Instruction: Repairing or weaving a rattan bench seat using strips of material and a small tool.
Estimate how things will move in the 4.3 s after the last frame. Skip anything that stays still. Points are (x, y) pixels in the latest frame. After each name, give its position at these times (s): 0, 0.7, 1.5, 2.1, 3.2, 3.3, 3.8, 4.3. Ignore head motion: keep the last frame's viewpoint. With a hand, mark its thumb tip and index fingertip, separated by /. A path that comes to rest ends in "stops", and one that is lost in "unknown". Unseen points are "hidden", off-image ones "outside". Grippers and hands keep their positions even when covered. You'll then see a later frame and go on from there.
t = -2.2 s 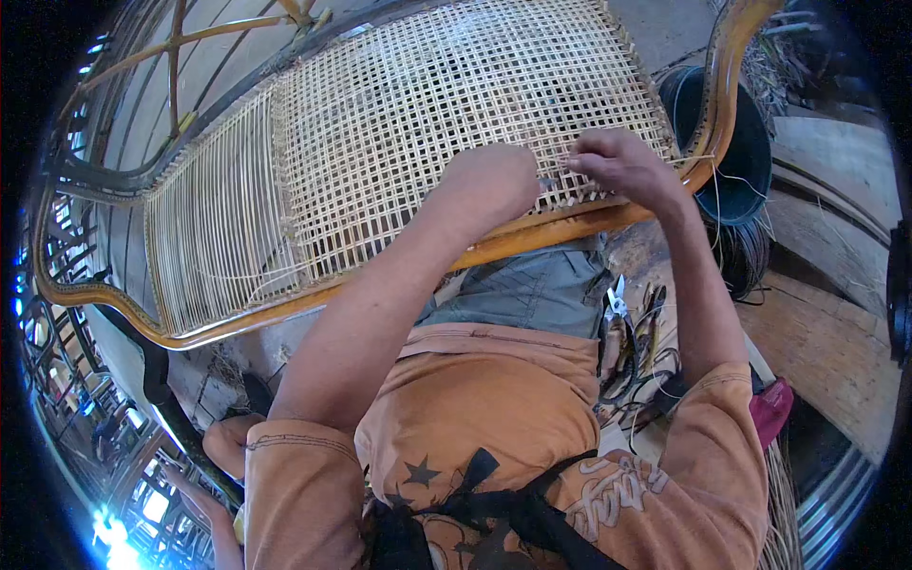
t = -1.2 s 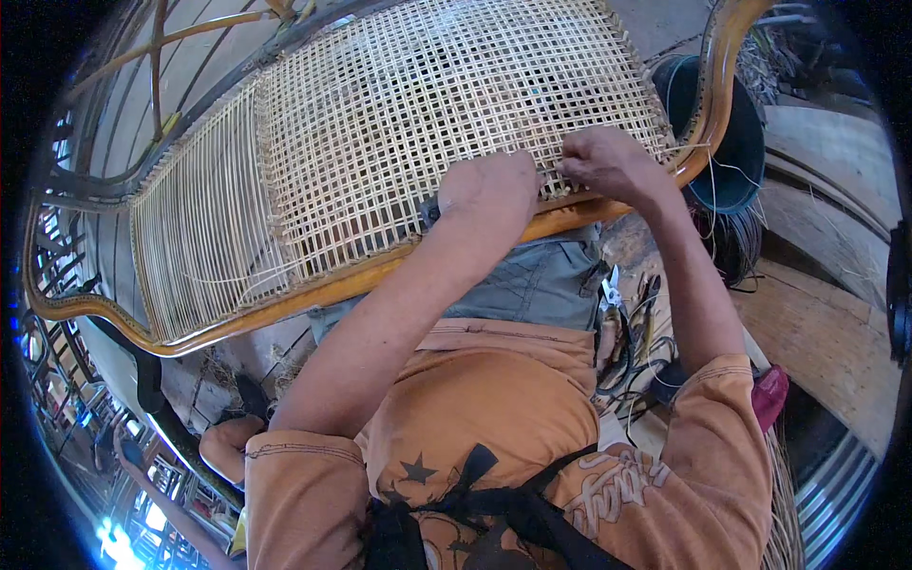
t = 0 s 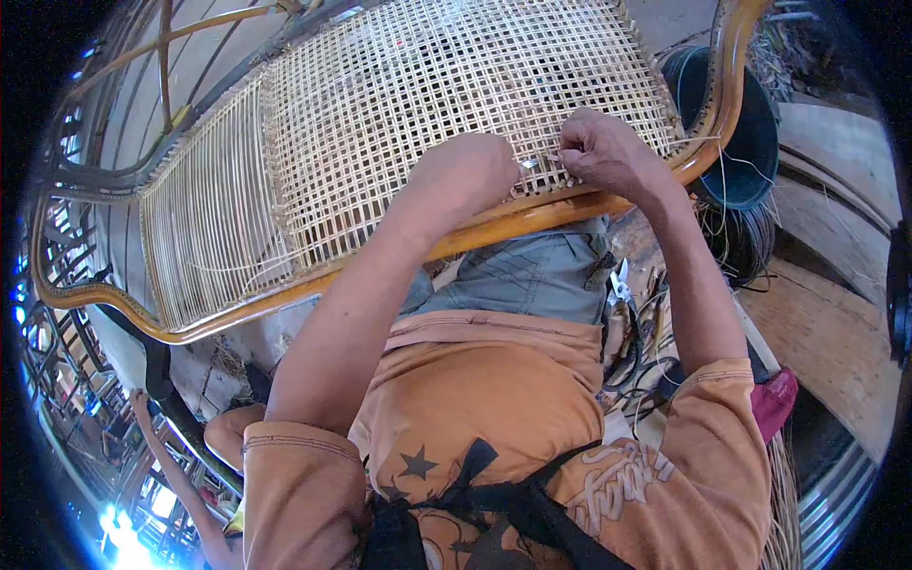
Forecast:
small knife with dark handle: (523, 167) (527, 166) (523, 166) (413, 184) (412, 179) (419, 174) (449, 151) (515, 165)
thin pale rattan strip: (551, 157) (557, 158) (553, 159) (539, 155) (537, 152) (541, 148) (536, 151) (531, 154)
right hand: (564, 155)/(576, 151) (570, 155)/(580, 153) (569, 158)/(577, 159) (551, 144)/(568, 139) (545, 149)/(555, 147) (545, 148)/(557, 143) stops

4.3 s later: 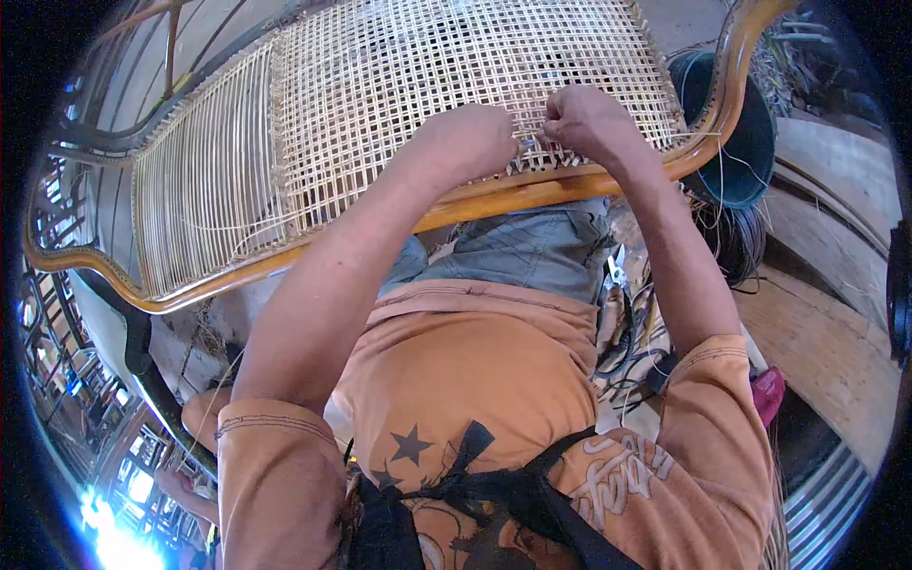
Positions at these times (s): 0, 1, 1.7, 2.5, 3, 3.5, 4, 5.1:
small knife with dark handle: (523, 142) (432, 144) (397, 149) (515, 139) (517, 140) (414, 138) (511, 141) (404, 148)
left hand: (505, 149)/(490, 147) (513, 138)/(504, 135) (488, 140)/(479, 137) (494, 147)/(484, 145) (490, 143)/(482, 140) (503, 143)/(488, 135) (492, 149)/(480, 146) (493, 145)/(487, 140)
right hand: (546, 129)/(560, 126) (556, 130)/(563, 122) (540, 118)/(548, 118) (535, 124)/(543, 118) (530, 127)/(540, 122) (532, 127)/(544, 123) (531, 124)/(542, 119) (548, 136)/(553, 137)

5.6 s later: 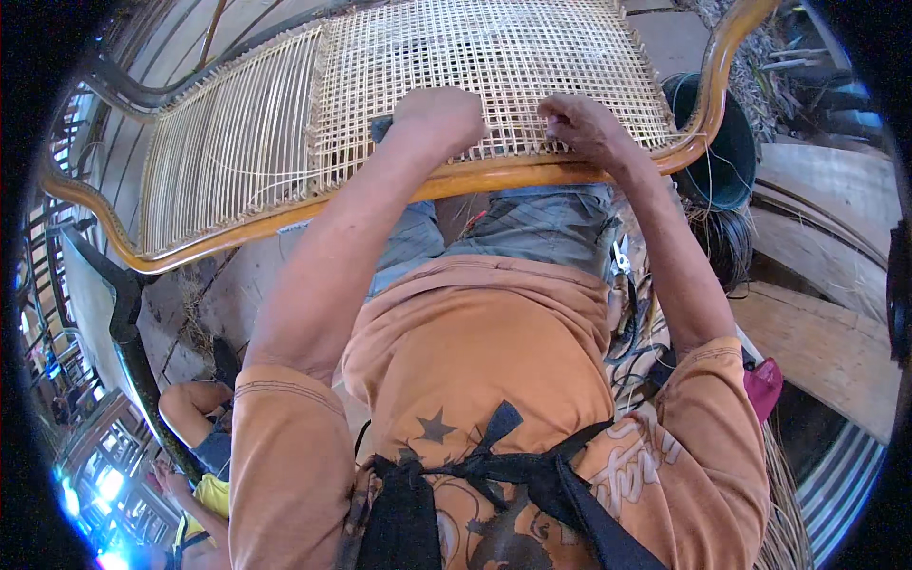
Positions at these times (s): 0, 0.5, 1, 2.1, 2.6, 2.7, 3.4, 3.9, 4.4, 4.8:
small knife with dark handle: (382, 128) (348, 115) (427, 119) (521, 131) (520, 130) (521, 130) (401, 104) (404, 118) (505, 134) (405, 139)
thin pale rattan strip: (537, 127) (490, 101) (535, 124) (543, 126) (544, 126) (543, 127) (534, 128) (534, 130) (533, 130) (525, 128)
left hand: (485, 131)/(456, 124) (475, 103)/(444, 104) (504, 129)/(497, 131) (513, 136)/(486, 146) (514, 137)/(488, 145) (508, 135)/(487, 147) (485, 121)/(478, 119) (499, 138)/(484, 136) (502, 137)/(482, 145) (498, 131)/(481, 132)
right hand: (550, 128)/(545, 112) (507, 106)/(510, 105) (540, 119)/(548, 121) (558, 124)/(563, 130) (559, 127)/(561, 130) (554, 128)/(558, 130) (540, 128)/(549, 126) (544, 128)/(547, 130) (546, 134)/(548, 134) (534, 124)/(540, 120)

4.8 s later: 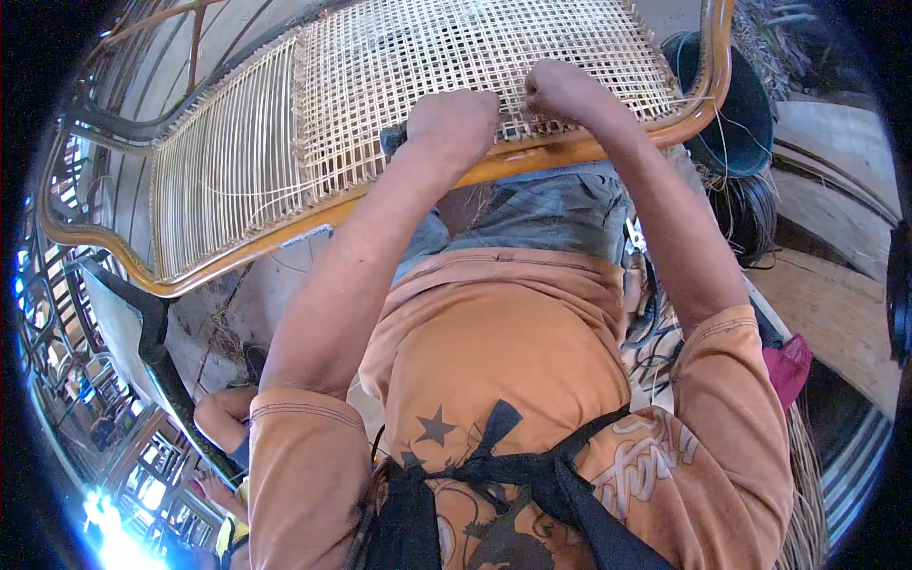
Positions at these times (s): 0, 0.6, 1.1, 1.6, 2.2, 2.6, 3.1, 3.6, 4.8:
small knife with dark handle: (393, 138) (406, 137) (455, 109) (448, 108) (304, 160) (272, 177) (449, 168) (579, 123) (556, 127)
thin pale rattan strip: (520, 110) (525, 108) (523, 98) (617, 86) (566, 105) hidden hidden hidden hidden
left hand: (489, 118)/(472, 120) (503, 118)/(486, 109) (438, 128)/(428, 127) (451, 125)/(434, 135) (309, 169)/(298, 174) (274, 174)/(265, 184) (484, 167)/(491, 170) (477, 142)/(467, 135) (511, 119)/(525, 108)
right hand: (528, 105)/(535, 99) (536, 109)/(540, 101) (540, 102)/(543, 93) (619, 89)/(630, 84) (574, 106)/(577, 100) (607, 92)/(607, 87) (473, 209)/(470, 195) (592, 136)/(613, 146) (569, 148)/(585, 152)

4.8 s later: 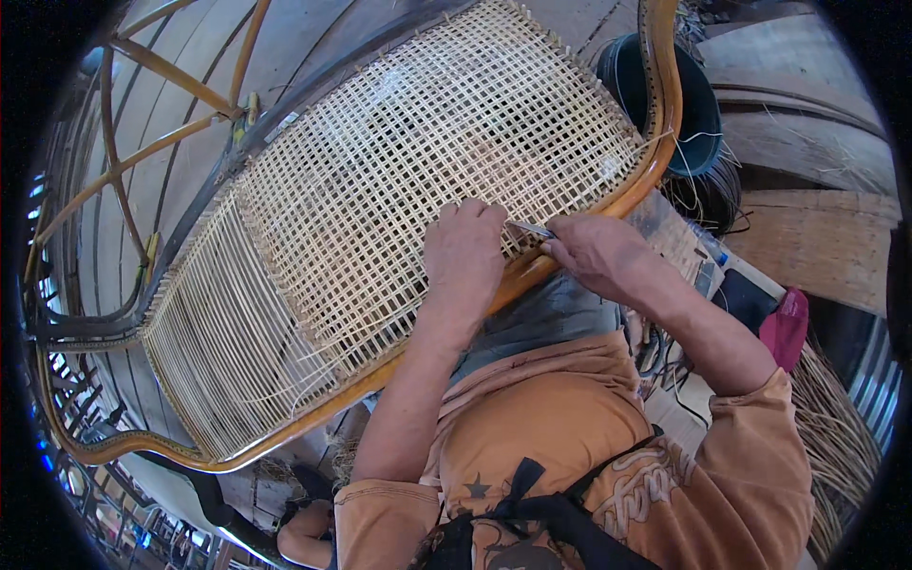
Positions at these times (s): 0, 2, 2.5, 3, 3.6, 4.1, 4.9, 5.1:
small knife with dark handle: (534, 229) (544, 221) (524, 216) (538, 233) (581, 195) (594, 210) (611, 179) (615, 176)
left hand: (489, 237)/(498, 218) (476, 213)/(489, 203) (480, 215)/(486, 206) (468, 232)/(482, 219) (528, 201)/(539, 190) (507, 238)/(514, 223) (481, 319)/(468, 281) (489, 315)/(469, 281)
right hand: (553, 250)/(567, 244) (565, 240)/(576, 234) (546, 235)/(557, 226) (562, 256)/(570, 242) (607, 211)/(608, 198) (629, 234)/(616, 207) (639, 201)/(630, 180) (643, 198)/(637, 179)

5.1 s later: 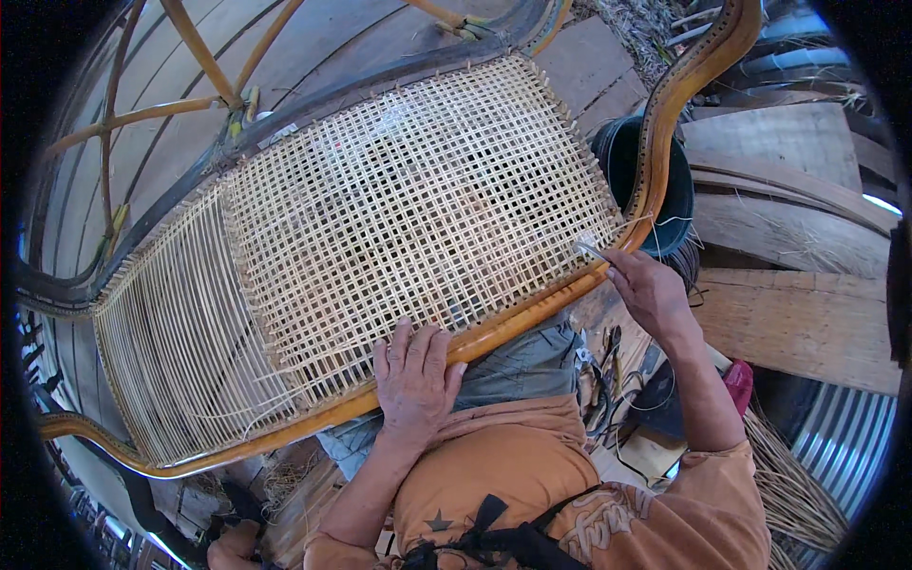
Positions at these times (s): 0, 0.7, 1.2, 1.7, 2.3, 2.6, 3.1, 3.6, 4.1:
small knife with dark handle: (591, 251) (412, 403) (472, 303) (467, 305) (446, 312) (415, 390) (356, 368) (367, 353) (478, 246)
thin pale rattan strip: hidden hidden hidden hidden hidden hidden (413, 315) (395, 336) (558, 212)
left hand: (454, 366)/(441, 332) (435, 399)/(445, 378) (408, 333)/(408, 327) (419, 311)/(417, 312) (416, 312)/(414, 304) (444, 393)/(457, 378) (352, 388)/(349, 368) (352, 367)/(364, 347) (486, 262)/(474, 284)
right hand: (614, 274)/(611, 256) (448, 414)/(442, 383) (504, 323)/(498, 306) (497, 319)/(494, 304) (481, 327)/(477, 315) (457, 410)/(459, 387) (423, 306)/(415, 292) (418, 336)/(411, 328) (551, 212)/(531, 188)

